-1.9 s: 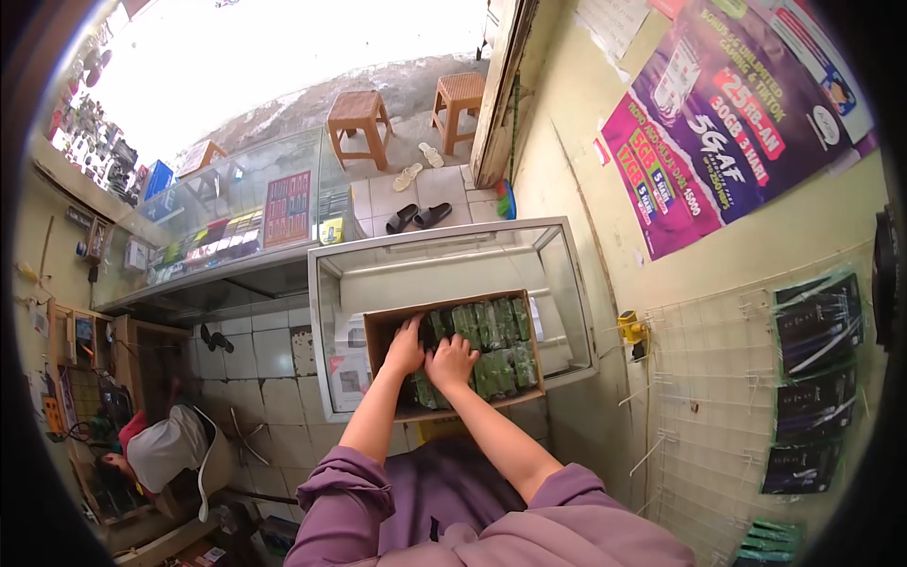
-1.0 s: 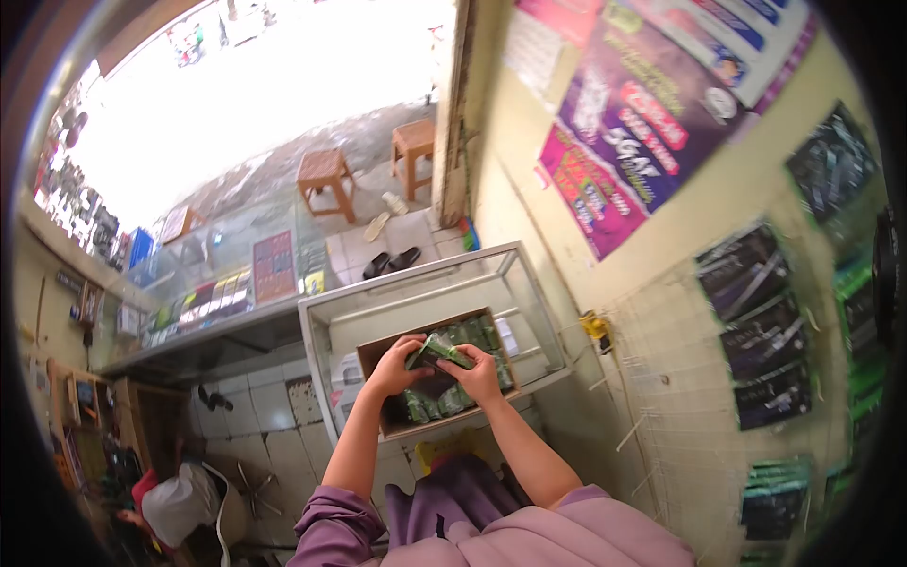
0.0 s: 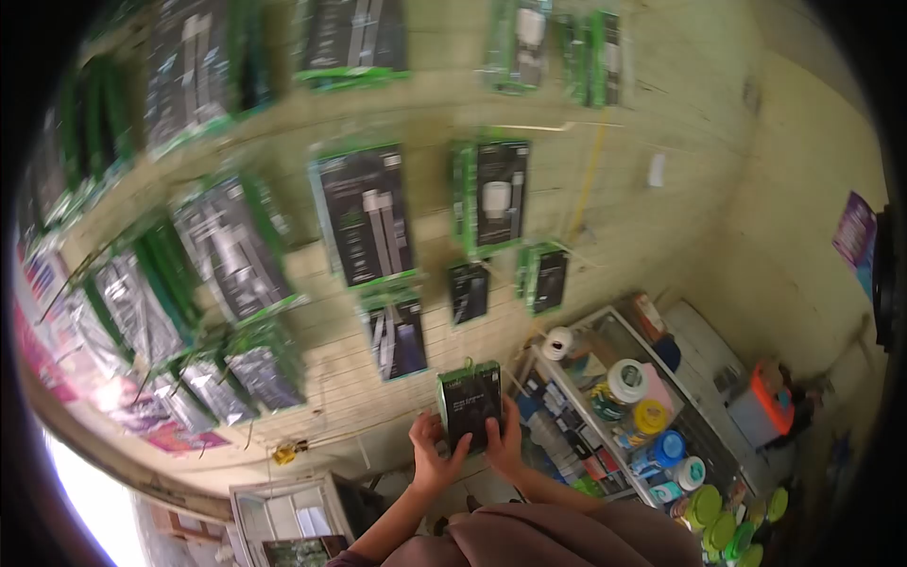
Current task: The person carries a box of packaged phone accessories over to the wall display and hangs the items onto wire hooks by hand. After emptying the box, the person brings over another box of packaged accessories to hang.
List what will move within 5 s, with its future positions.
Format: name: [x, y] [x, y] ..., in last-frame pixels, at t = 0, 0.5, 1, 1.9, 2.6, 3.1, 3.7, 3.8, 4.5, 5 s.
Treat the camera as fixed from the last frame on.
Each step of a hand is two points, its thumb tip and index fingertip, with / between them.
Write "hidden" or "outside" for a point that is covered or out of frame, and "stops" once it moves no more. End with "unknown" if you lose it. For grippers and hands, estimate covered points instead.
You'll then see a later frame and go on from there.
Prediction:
open cardboard box: [305, 554] [305, 554] [305, 554] [305, 554] [305, 554] [305, 554] [305, 554] outside [307, 544] [300, 527]
black and green accessory pack: [471, 405] [592, 320] [591, 313] [592, 315] [549, 286] stops
left hand: [464, 438]/[424, 411] [588, 360]/[583, 307] [590, 354]/[584, 302] [592, 357]/[584, 306] [543, 344]/[530, 298] [400, 469]/[394, 455] outside outside [332, 553]/[323, 542] [326, 538]/[317, 528]
right hand: [489, 417]/[491, 398] [611, 330]/[619, 311] [610, 321]/[615, 303] [612, 321]/[616, 303] [557, 300]/[568, 284] [420, 436]/[421, 414] [314, 539]/[299, 532] [314, 541]/[301, 530] [313, 500]/[314, 493] [307, 516]/[295, 498]

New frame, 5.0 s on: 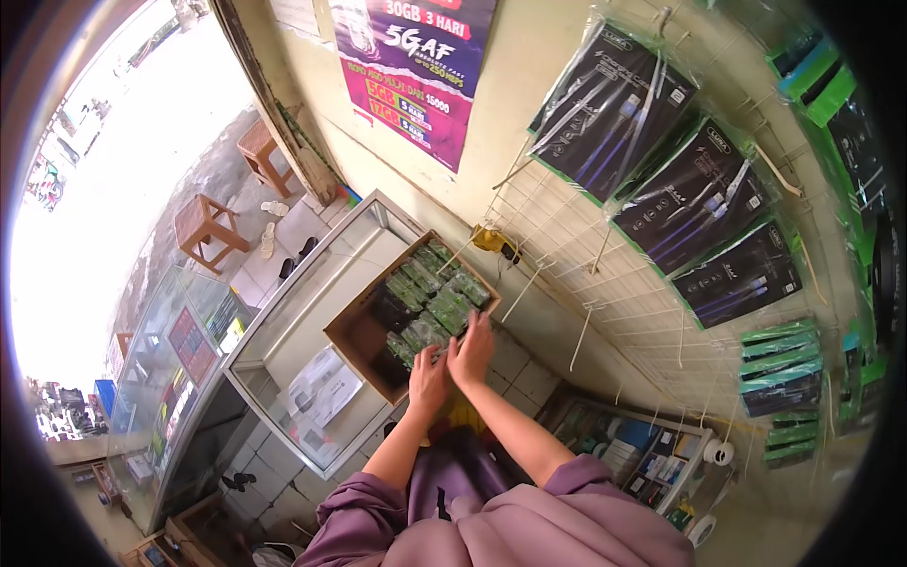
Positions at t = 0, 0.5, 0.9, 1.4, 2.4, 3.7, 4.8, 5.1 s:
black and green accessory pack: hidden [403, 357] [397, 370] [546, 415] [766, 492] [784, 449] [793, 410] [793, 410]
left hand: [441, 372]/[446, 354] [388, 369]/[395, 336] [383, 374]/[385, 356] [557, 403]/[555, 385] [740, 518]/[762, 482] [766, 481]/[785, 444] [462, 429]/[460, 418] [397, 379]/[392, 356]
right hand: [457, 337]/[474, 312] [405, 379]/[416, 361] [405, 378]/[414, 367] [561, 414]/[575, 397] [769, 510]/[762, 507] [792, 468]/[779, 462] [473, 434]/[473, 419] [417, 379]/[415, 363]

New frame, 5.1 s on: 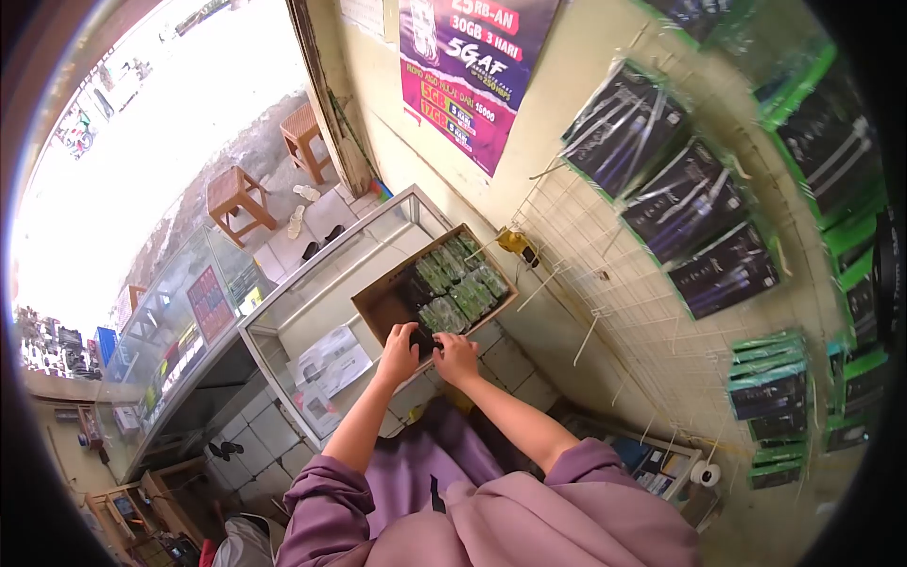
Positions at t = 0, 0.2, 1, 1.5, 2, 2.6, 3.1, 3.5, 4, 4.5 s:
black and green accessory pack: hidden [428, 331] [452, 352] [642, 445] [731, 512] [754, 512] [753, 507] [760, 506] stops
left hand: [416, 347]/[415, 326] [415, 331]/[417, 305] [457, 355]/[449, 335] [692, 441]/[687, 426] [731, 533]/[761, 502] [754, 533]/[781, 506] [755, 525]/[781, 503] [753, 519]/[779, 503] [761, 513]/[786, 501] [759, 514]/[784, 500]
right hand: [434, 351]/[434, 337] [437, 344]/[442, 327] [465, 363]/[472, 346] [622, 476]/[636, 453] [730, 532]/[728, 521] [754, 530]/[750, 518] [751, 520]/[743, 512] [786, 521]/[791, 517] [794, 518]/[796, 516] [792, 512]/[792, 513]

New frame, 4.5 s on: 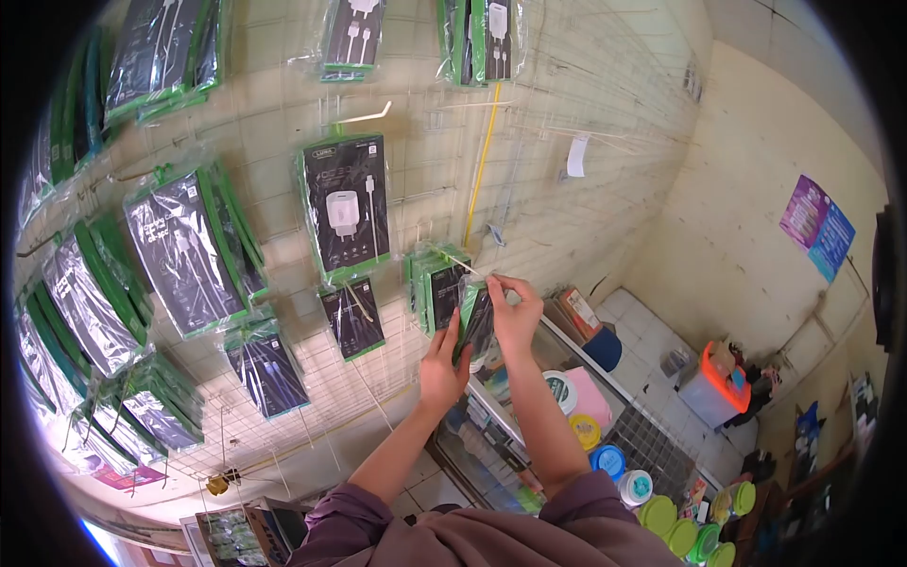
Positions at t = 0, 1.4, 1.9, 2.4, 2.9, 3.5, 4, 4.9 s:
black and green accessory pack: [476, 320] [455, 302] stops
black and green accessory pack: hidden hidden hidden [246, 563] outside outside [188, 555] [158, 513]
left hand: [468, 348]/[455, 311] [356, 459]/[343, 437] outside/[262, 564] outside outside [193, 561]/[180, 559] [180, 554]/[158, 536] [154, 510]/[146, 505]
right hand: [493, 281]/[497, 278] [347, 437]/[354, 421] [261, 560]/[247, 550] outside/[256, 562] outside/[257, 563] [205, 553]/[183, 522] [190, 553]/[172, 528] [143, 502]/[148, 494]

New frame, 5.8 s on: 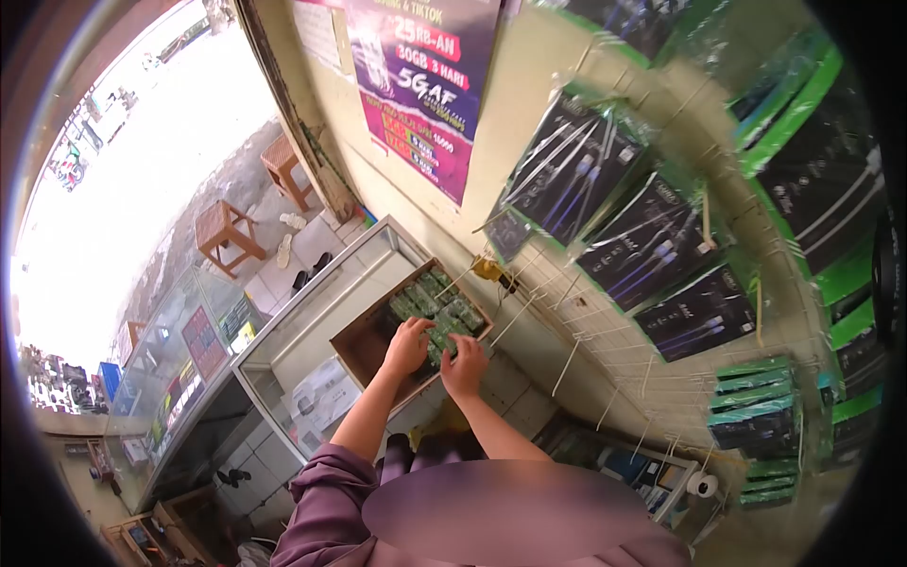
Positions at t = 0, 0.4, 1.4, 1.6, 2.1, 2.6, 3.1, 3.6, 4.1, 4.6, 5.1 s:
black and green accessory pack: hidden [429, 355] [453, 297] [454, 287] [492, 249] [499, 230] [499, 230] [499, 230] [499, 230] hidden hidden
black and green accessory pack: hidden hidden hidden hidden hidden hidden [424, 354] [449, 301] [455, 280] [502, 242] [498, 232]
left hand: [426, 335]/[430, 327] [418, 366]/[431, 338] [437, 271]/[435, 249] [442, 255]/[440, 235] [492, 224]/[476, 203] [425, 334]/[436, 324] [412, 347]/[418, 339] [438, 275]/[439, 256] [447, 239]/[450, 227] [489, 235]/[480, 206] [430, 344]/[441, 330]
right hand: [447, 349]/[456, 331] [429, 367]/[439, 355] [472, 276]/[485, 263] [479, 263]/[491, 253] [522, 225]/[539, 229] [443, 350]/[451, 340] [426, 361]/[435, 345] [463, 303]/[474, 293] [473, 268]/[486, 265] [512, 243]/[534, 240] [450, 349]/[454, 344]

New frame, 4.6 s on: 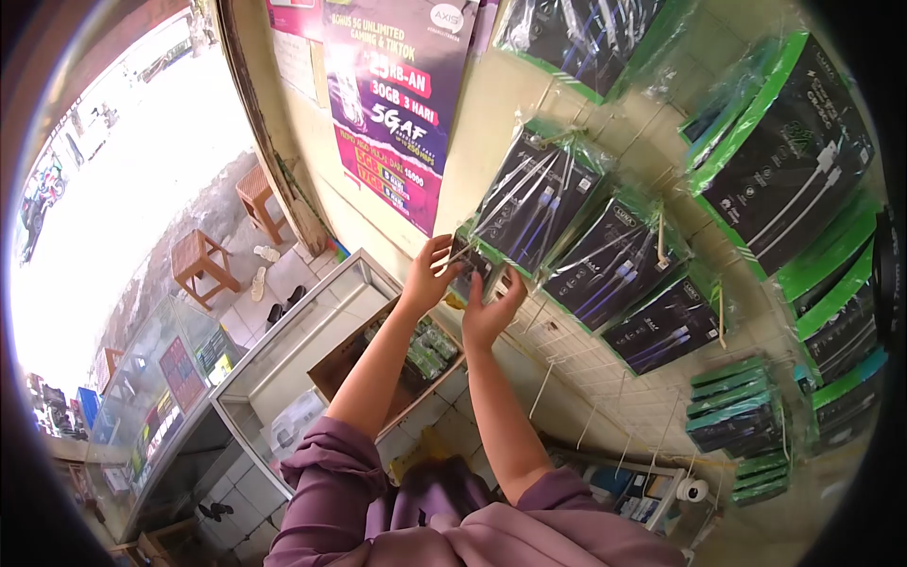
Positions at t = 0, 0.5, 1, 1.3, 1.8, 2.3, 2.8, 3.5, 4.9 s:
black and green accessory pack: hidden hidden [401, 381] [408, 358] [429, 313] [458, 285] [463, 268] stops
black and green accessory pack: hidden hidden hidden hidden hidden hidden hidden [408, 372] [496, 369]
left hand: [459, 266]/[450, 238] [406, 374]/[416, 360] [383, 379]/[387, 368] [400, 344]/[399, 324] [418, 282]/[421, 269] [455, 257]/[446, 240] [419, 354]/[420, 336] [400, 371]/[402, 365] [499, 345]/[488, 319]
right hand: [482, 273]/[502, 269] [426, 378]/[430, 373] [403, 390]/[409, 374] [425, 352]/[432, 345] [451, 308]/[460, 305] [475, 277]/[488, 276] [428, 367]/[438, 352] [416, 382]/[419, 370] [523, 364]/[541, 355]

